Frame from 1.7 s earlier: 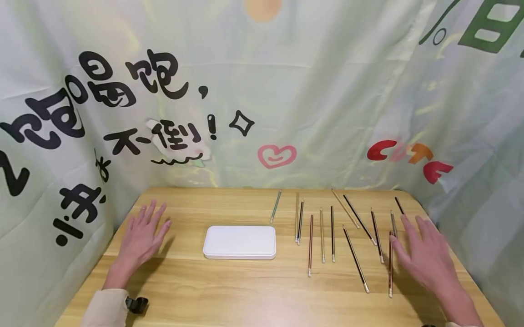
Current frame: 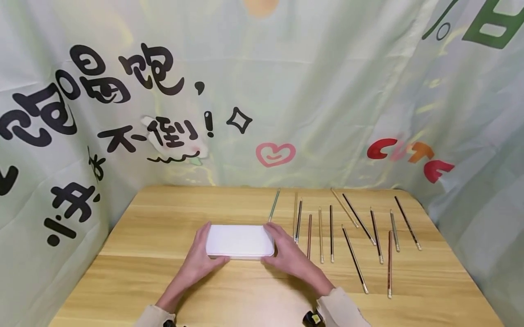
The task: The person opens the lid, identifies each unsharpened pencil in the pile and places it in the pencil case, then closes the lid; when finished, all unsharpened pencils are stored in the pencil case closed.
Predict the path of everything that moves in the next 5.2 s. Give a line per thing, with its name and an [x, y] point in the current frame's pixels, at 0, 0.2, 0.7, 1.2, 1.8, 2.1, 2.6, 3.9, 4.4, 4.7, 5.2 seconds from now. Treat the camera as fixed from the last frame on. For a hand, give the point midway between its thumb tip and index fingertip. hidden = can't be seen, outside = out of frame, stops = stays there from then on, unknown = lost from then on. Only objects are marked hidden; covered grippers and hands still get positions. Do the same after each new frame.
white pencil case: [240, 242] [240, 241] [240, 242] [239, 242] [238, 242] [239, 237] [240, 232] stops
right hand: [267, 243] [267, 242] [266, 243] [266, 240] [272, 224] [276, 213] [277, 207] [276, 208] [276, 209] [279, 208] [308, 215]

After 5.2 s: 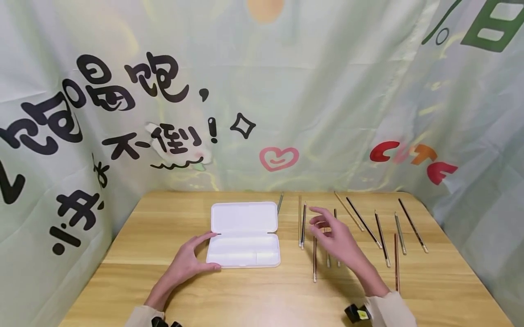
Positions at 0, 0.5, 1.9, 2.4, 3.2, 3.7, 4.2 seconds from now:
dark striped pencil: [413, 225] [413, 225] [407, 221] [404, 213] [362, 210] [328, 217] [303, 219]
right hand: [314, 219] [368, 230] [422, 229] [419, 226] [381, 222] [351, 225] [324, 226]

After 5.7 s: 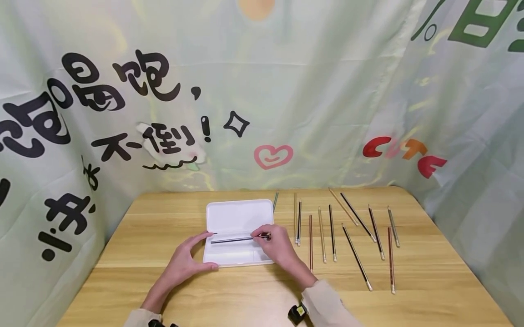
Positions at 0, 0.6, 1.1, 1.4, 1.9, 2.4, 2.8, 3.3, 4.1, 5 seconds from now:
red striped pencil: [391, 260] [391, 260] [391, 260] [391, 260] [391, 260] [391, 260] [391, 260] [394, 258] [378, 242] [325, 233]
right hand: [257, 239] [253, 245] [257, 239] [272, 232] [315, 227] [361, 234] [392, 246] [398, 259] [389, 254] [342, 240]

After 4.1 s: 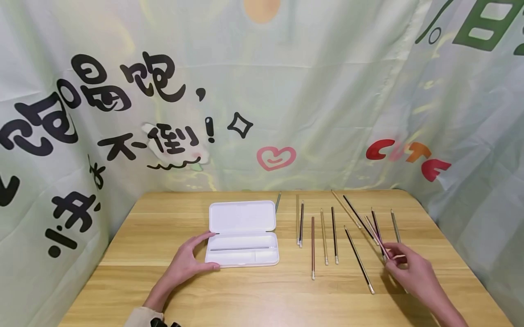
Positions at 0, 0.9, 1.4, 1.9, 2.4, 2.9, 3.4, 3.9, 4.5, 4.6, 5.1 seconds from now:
red striped pencil: [380, 243] [327, 233] [300, 233] [274, 230] [257, 230] [245, 239] [240, 243] stops
right hand: [391, 256] [344, 242] [319, 240] [295, 236] [277, 233] [263, 237] [257, 243] [263, 238] [304, 223] [313, 220] [358, 206]

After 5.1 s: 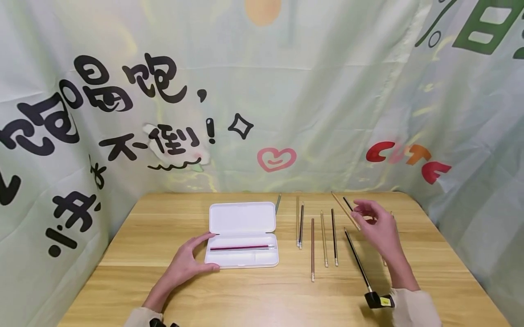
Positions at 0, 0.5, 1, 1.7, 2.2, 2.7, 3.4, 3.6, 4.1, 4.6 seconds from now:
dark blue striped pencil: [349, 204] [349, 204] [356, 219] [344, 207] [317, 212] [285, 226] [251, 229] [244, 232] [241, 243] [242, 240]
right hand: [358, 208] [372, 224] [371, 233] [361, 224] [340, 223] [311, 232] [277, 229] [271, 232] [263, 240] [265, 238]

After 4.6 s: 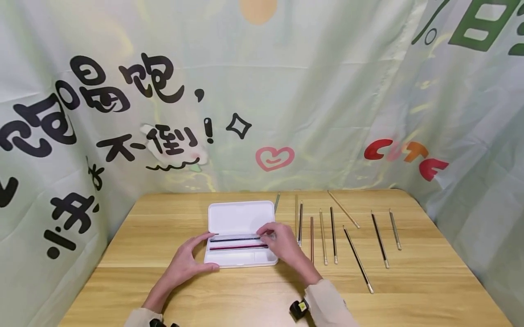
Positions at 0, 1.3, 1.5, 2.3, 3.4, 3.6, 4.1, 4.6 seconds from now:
black striped pencil: [333, 235] [334, 233] [333, 233] [320, 213] [265, 228] [250, 231] [239, 241] [240, 244]
right hand: [264, 237] [336, 230] [337, 232] [330, 220] [286, 231] [274, 232] [258, 239] [259, 240]

